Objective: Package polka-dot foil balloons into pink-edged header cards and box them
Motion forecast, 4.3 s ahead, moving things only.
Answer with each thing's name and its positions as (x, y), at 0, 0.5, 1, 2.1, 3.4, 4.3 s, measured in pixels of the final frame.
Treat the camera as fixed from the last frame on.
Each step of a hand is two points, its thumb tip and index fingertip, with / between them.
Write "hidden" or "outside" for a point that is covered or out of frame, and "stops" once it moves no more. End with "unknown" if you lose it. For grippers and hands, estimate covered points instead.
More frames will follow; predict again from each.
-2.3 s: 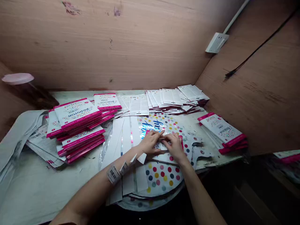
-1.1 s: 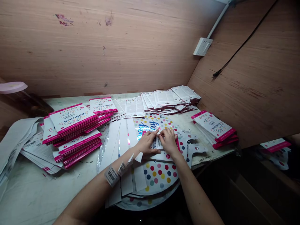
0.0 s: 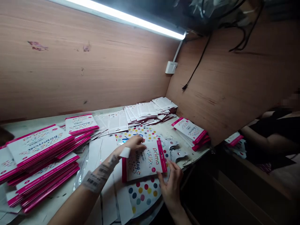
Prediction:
bundle of pink-edged balloon packets: (144, 161) (185, 131) (190, 127) (153, 120) stops
large stack of pink-edged packets: (40, 146) (40, 146) (40, 146) (34, 147) outside outside
small stack of pink-edged packets: (81, 125) (81, 125) (81, 125) hidden (51, 132) (26, 141)
left hand: (149, 149)/(143, 145) (129, 161)/(127, 151) (105, 188)/(110, 179) (78, 163)/(73, 142) (55, 155)/(58, 134) outside/(14, 142)
right hand: (160, 173)/(168, 160) (195, 125)/(194, 126) (183, 131)/(186, 126) unknown

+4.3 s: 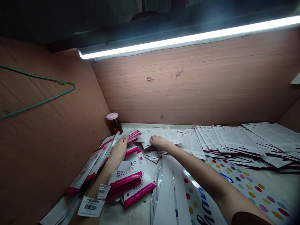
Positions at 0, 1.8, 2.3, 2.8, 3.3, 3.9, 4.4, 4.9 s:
bundle of pink-edged balloon packets: hidden (166, 140) (165, 139) (165, 140) (195, 130) outside outside (281, 224)
right hand: (151, 146)/(151, 142) (180, 150)/(168, 138) (168, 140)/(169, 130) (167, 146)/(164, 134) (213, 142)/(209, 142) outside outside outside

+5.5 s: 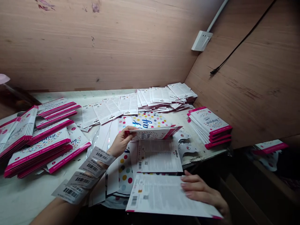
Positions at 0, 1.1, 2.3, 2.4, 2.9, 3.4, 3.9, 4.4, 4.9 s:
bundle of pink-edged balloon packets: (154, 133) (158, 141) (136, 144) (136, 145) (132, 144) (133, 143) stops
white paper strip: (134, 177) (134, 177) (134, 177) (134, 177) (132, 170) (125, 172) (135, 174) (129, 174) (124, 150)
left hand: (136, 132)/(138, 131) (137, 134)/(138, 132) (131, 166)/(131, 146) (131, 168)/(134, 151) (132, 162)/(133, 148) (133, 161)/(133, 147) (133, 162)/(133, 142) (132, 161)/(133, 143) (129, 155)/(132, 144)
right hand: (197, 207)/(184, 195) (176, 149)/(183, 137) (142, 140)/(146, 135) (141, 140)/(147, 134) (124, 124)/(122, 120) (134, 143)/(129, 143) (144, 193)/(137, 182) (141, 179)/(134, 179) (131, 141)/(134, 142)

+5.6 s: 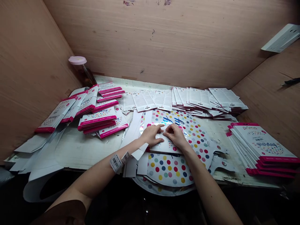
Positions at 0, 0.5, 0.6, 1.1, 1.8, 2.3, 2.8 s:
bundle of pink-edged balloon packets: (166, 139) (168, 140) (168, 140) (166, 138) (165, 139) (165, 138) (174, 135)
white paper strip: (162, 142) (167, 133) (168, 132) (165, 137) (163, 143) (163, 143) (175, 136)
white barcode sticker: (140, 151) (146, 148) (146, 148) (164, 150) (164, 129) hidden hidden
right hand: (165, 131)/(167, 131) (152, 145)/(150, 149) (154, 147)/(151, 150) (170, 149)/(167, 150) (163, 132)/(165, 129) (163, 134)/(169, 124) (177, 153)/(179, 147)

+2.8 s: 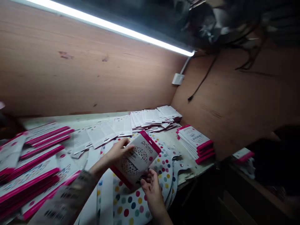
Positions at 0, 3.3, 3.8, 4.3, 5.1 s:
bundle of pink-edged balloon packets: (137, 159) (184, 134) stops
bundle of pink-edged balloon packets: (100, 134) (99, 127) (112, 125) (113, 121) (154, 173)
right hand: (142, 178)/(145, 169) (101, 140)/(101, 135) (116, 130)/(115, 126) (129, 121)/(124, 119) (164, 186)/(167, 177)

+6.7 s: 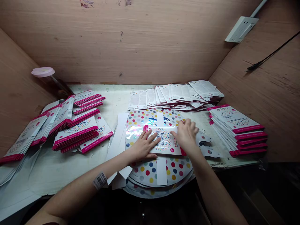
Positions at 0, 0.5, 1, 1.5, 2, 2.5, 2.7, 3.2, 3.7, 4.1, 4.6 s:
white paper strip: (161, 167) (162, 165) (161, 169) (162, 170) (162, 170) (162, 170) (162, 169) (162, 155) (161, 145) (160, 143) (160, 139)
white barcode sticker: hidden hidden hidden hidden hidden hidden hidden (133, 156) (133, 156) (133, 156) (136, 165)
left hand: (158, 158)/(160, 139) (158, 160)/(160, 136) (158, 160)/(158, 134) (158, 158)/(161, 131) (158, 160)/(162, 130) (158, 160)/(162, 130) (158, 159)/(163, 131) (158, 160)/(163, 131) (161, 158)/(163, 133) (164, 145)/(163, 128) (163, 144)/(162, 127)
right hand: (169, 129)/(174, 124) (160, 113)/(161, 112) (168, 125)/(164, 125) (162, 161)/(161, 158) (167, 182)/(162, 182) (165, 183)/(161, 180) (165, 183)/(162, 179) (166, 147)/(166, 150) (161, 134)/(162, 137) (162, 133)/(163, 135) (141, 166)/(137, 170)

